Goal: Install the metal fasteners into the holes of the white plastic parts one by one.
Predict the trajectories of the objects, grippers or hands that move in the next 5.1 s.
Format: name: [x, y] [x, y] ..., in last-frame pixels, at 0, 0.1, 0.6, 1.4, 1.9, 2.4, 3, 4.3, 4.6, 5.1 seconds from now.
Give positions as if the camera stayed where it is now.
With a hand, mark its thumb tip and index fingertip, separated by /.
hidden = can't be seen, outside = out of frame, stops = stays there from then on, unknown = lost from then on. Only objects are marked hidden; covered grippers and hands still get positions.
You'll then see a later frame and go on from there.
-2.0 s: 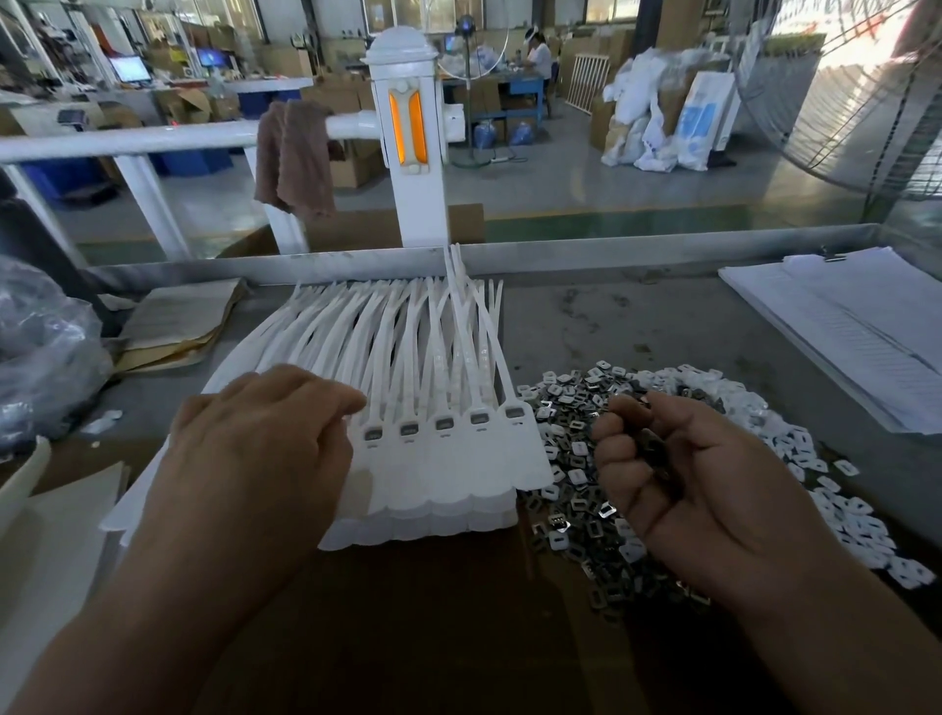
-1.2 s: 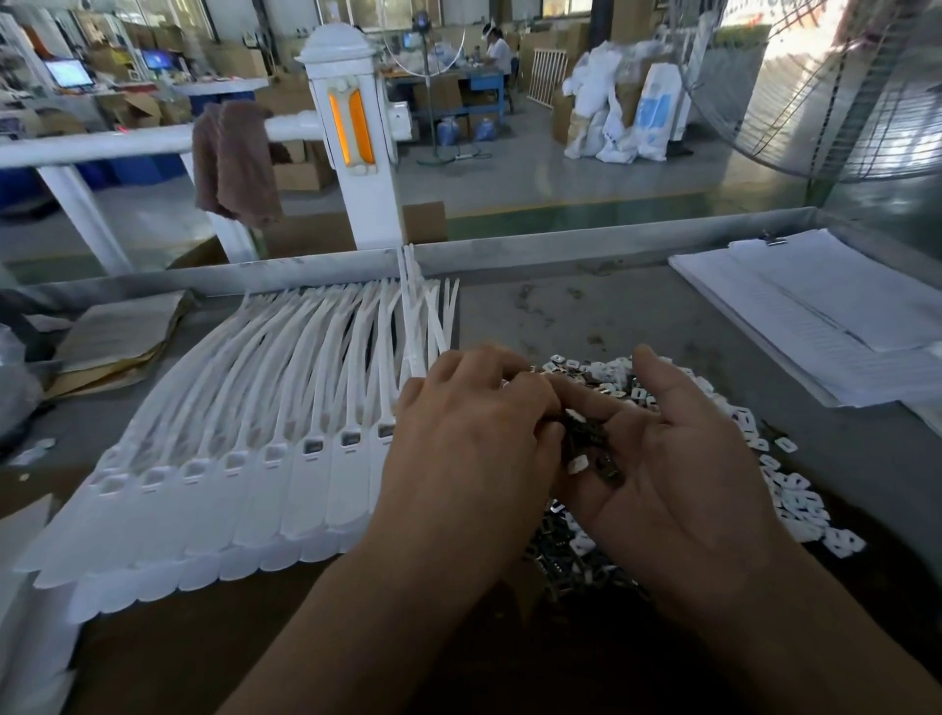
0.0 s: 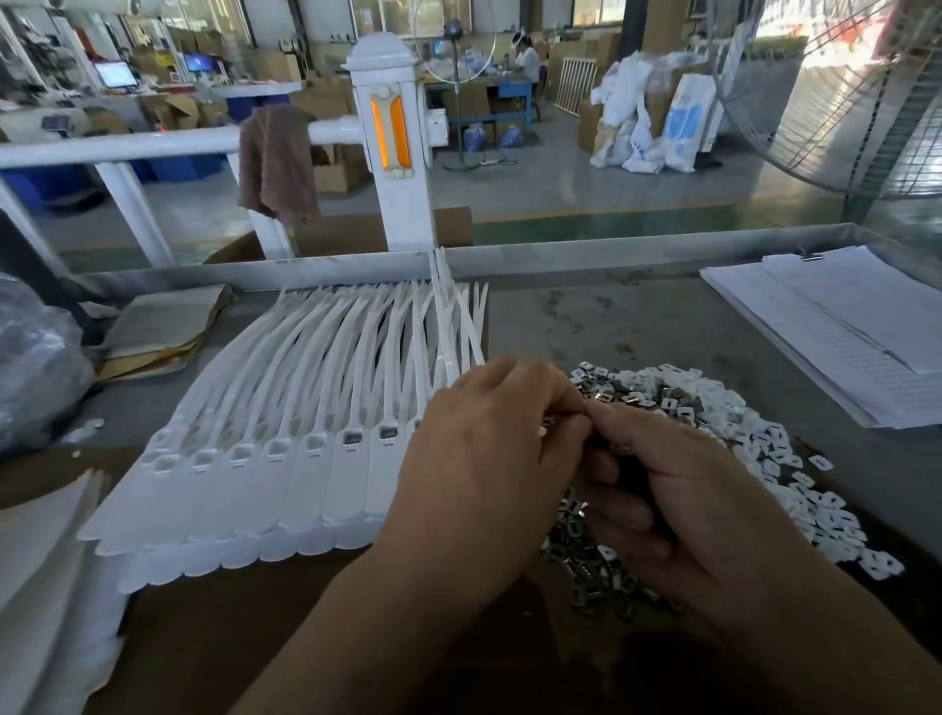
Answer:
handful of metal fasteners: [630, 475] [626, 477] [618, 465] [635, 461] [625, 444] [622, 442] [616, 463] [635, 451] [633, 447] [647, 448]
small metal fastener: [584, 408] [574, 420] [308, 407] [317, 437] stops
small metal fastener: hidden hidden hidden hidden hidden hidden [579, 401] [241, 427] [264, 441] [278, 445]
left hand: [586, 412]/[582, 409] [586, 425]/[581, 416] [315, 418]/[314, 416] [318, 449]/[320, 441] [275, 402]/[321, 393] [576, 410]/[576, 379] [567, 398]/[569, 406] [246, 433]/[250, 410] [267, 448]/[265, 444] [286, 448]/[285, 444]
right hand: [581, 406]/[586, 448] [577, 408]/[581, 454] [578, 411]/[554, 438] [591, 406]/[570, 427] [642, 361]/[581, 385] [673, 345]/[566, 378] [587, 396]/[548, 418] [604, 400]/[587, 413] [605, 401]/[593, 411] [614, 394]/[601, 408]

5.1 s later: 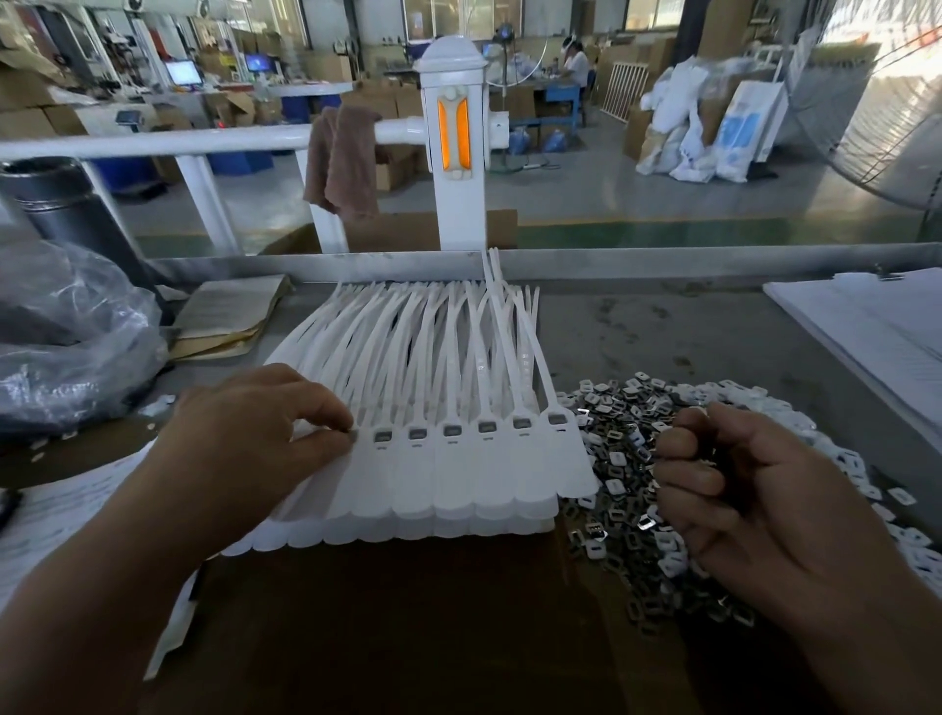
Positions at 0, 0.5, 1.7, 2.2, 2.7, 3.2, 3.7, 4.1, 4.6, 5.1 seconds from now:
handful of metal fasteners: [724, 469] [712, 470] [697, 475] [698, 489] [714, 479] [713, 485] [726, 490] [701, 511] [716, 479] [729, 476]
small metal fastener: hidden hidden hidden hidden hidden [671, 422] [679, 420] [645, 446] [292, 410] [320, 432]
left hand: [356, 438]/[356, 434] [306, 437]/[351, 439] [655, 429]/[651, 434] [673, 441]/[676, 443] [683, 406]/[685, 415] [670, 426]/[684, 407] [682, 432]/[672, 414] [656, 452]/[658, 438] [294, 418]/[300, 394] [316, 439]/[317, 435]
right hand: [690, 410]/[675, 423] [719, 399]/[671, 408] [753, 374]/[631, 405] [732, 377]/[614, 399] [677, 398]/[660, 428] [678, 404]/[683, 462] [676, 414]/[685, 472] [648, 443]/[658, 493] [668, 415]/[653, 447] [678, 407]/[662, 438]

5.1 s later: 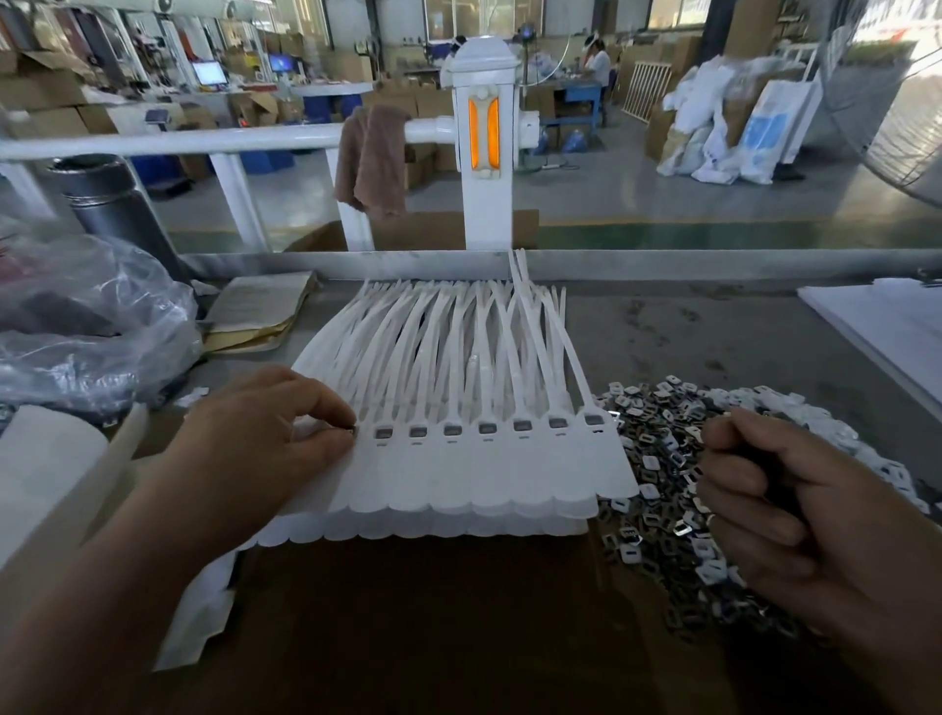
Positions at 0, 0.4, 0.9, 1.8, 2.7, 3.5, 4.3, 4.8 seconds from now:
handful of metal fasteners: [776, 484] [780, 480] [785, 469] [780, 464] [766, 503] [770, 485] [781, 485] [741, 476]
small metal fastener: hidden hidden hidden hidden [715, 441] [303, 430] [321, 431] [319, 433]
left hand: [352, 434]/[352, 430] [356, 438]/[357, 432] [298, 409]/[335, 408] [753, 477]/[744, 462] [710, 447]/[710, 436] [300, 438]/[306, 423] [317, 441]/[327, 434] [410, 381]/[416, 363]
right hand: [721, 412]/[704, 443] [728, 414]/[711, 445] [802, 402]/[729, 399] [880, 368]/[710, 381] [713, 440]/[728, 492] [717, 427]/[705, 452] [724, 422]/[713, 446] [772, 383]/[683, 407]

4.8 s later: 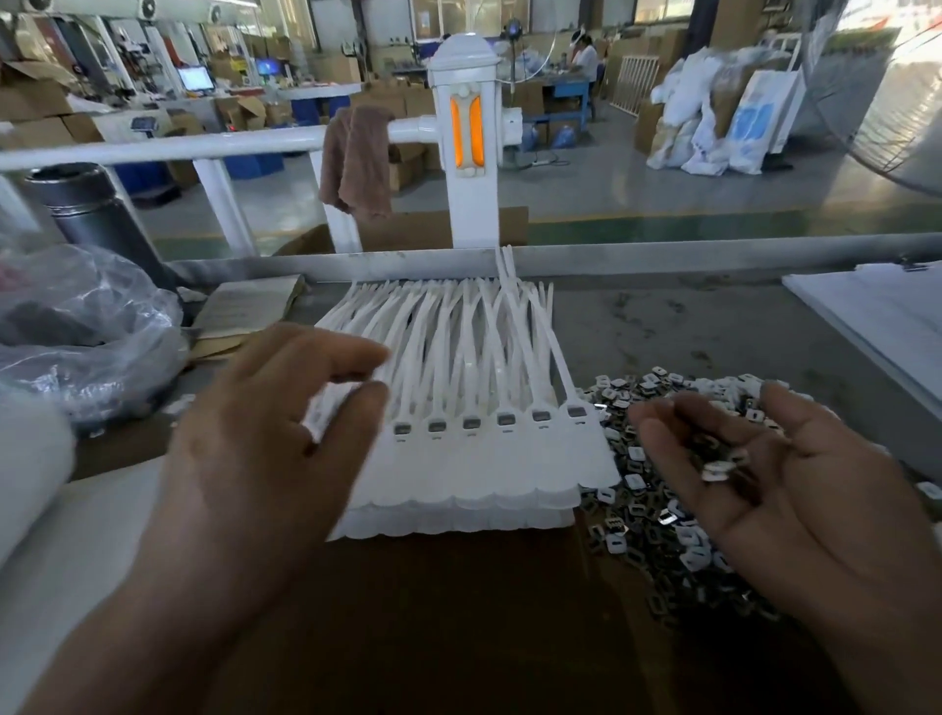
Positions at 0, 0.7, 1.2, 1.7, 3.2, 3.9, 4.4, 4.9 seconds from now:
handful of metal fasteners: [721, 463] [745, 467] [729, 479] [749, 478] hidden hidden [778, 456] [720, 471]
small metal fastener: hidden hidden hidden [717, 404] hidden hidden [268, 440] [268, 440]
left hand: [387, 380]/[394, 361] [706, 442]/[700, 434] [685, 428]/[694, 440] [705, 396]/[704, 407] unknown
right hand: [749, 371]/[664, 397] [813, 361]/[680, 381] [738, 381]/[640, 400] [697, 404]/[702, 446] unknown

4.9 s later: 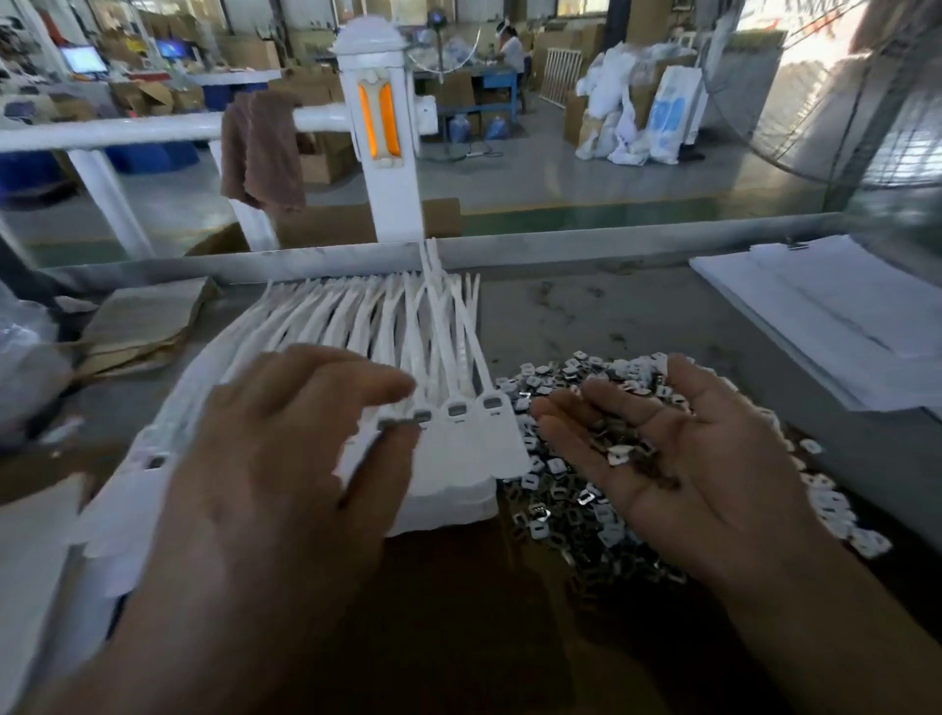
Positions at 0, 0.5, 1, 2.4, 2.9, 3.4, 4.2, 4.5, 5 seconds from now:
handful of metal fasteners: [627, 447] [650, 453] [638, 447] [635, 453] [629, 461] [621, 450] [618, 442] stops
small white plastic cap: hidden hidden hidden [602, 399] [591, 391] [163, 408] [164, 456] [156, 452] [166, 460]
left hand: [401, 416]/[403, 376] [652, 435]/[627, 427] [609, 415]/[597, 422] [597, 384]/[597, 398] [597, 394]/[595, 393] [184, 419]/[184, 394] [167, 468]/[164, 461] [160, 479]/[169, 449] [148, 484]/[170, 456]
right hand: [654, 347]/[569, 383] [690, 343]/[583, 377] [678, 342]/[584, 379] [606, 397]/[574, 422] [613, 399]/[575, 401] [599, 401]/[578, 411] [598, 400]/[580, 405] stops

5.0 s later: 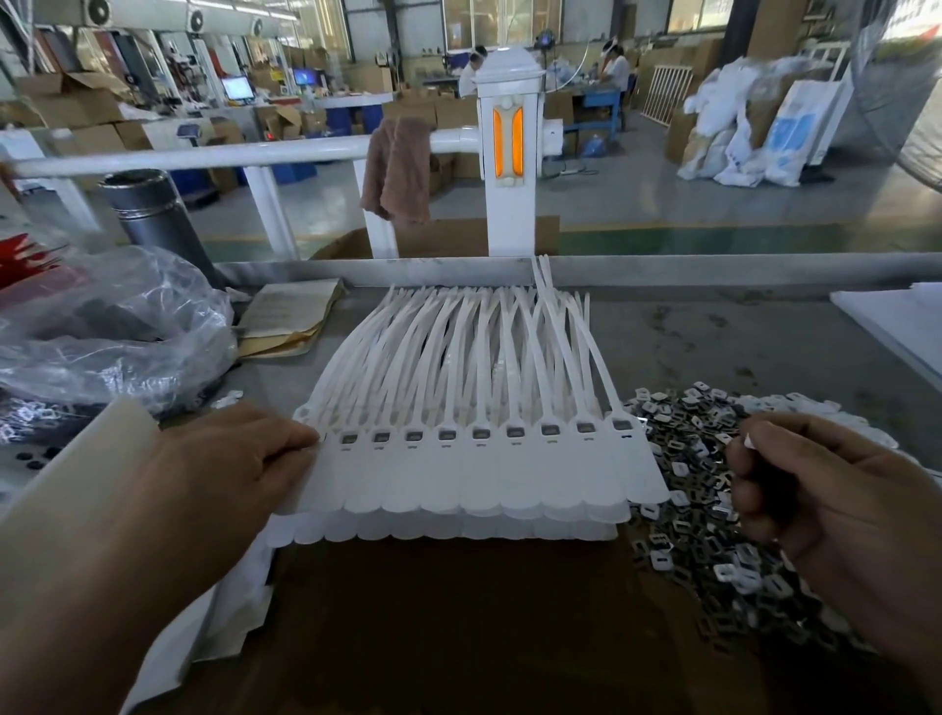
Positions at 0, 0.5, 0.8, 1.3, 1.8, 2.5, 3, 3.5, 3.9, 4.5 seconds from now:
handful of metal fasteners: [779, 486] [780, 485] [770, 494] [779, 497] [796, 542] [739, 552] [739, 534] [737, 532] [738, 532] [711, 563]
small white plastic cap: [748, 441] [751, 441] [741, 447] [740, 443] [727, 468] [371, 402] [346, 432] [346, 437] [348, 438] [352, 442]
left hand: [303, 457]/[319, 435] [301, 453]/[324, 438] [295, 445]/[328, 429] [306, 419]/[313, 405] [735, 528]/[730, 459] [381, 424]/[383, 399] [345, 448]/[350, 431] [332, 454]/[343, 429] [318, 456]/[340, 441] [323, 451]/[352, 438]
right hand: [753, 437]/[730, 439] [754, 436]/[730, 440] [743, 441]/[724, 450] [744, 444]/[720, 451] [736, 460]/[728, 500] [673, 474]/[674, 523] [701, 457]/[664, 487] [694, 454]/[666, 480] [701, 459]/[668, 480] [659, 491]/[640, 539]

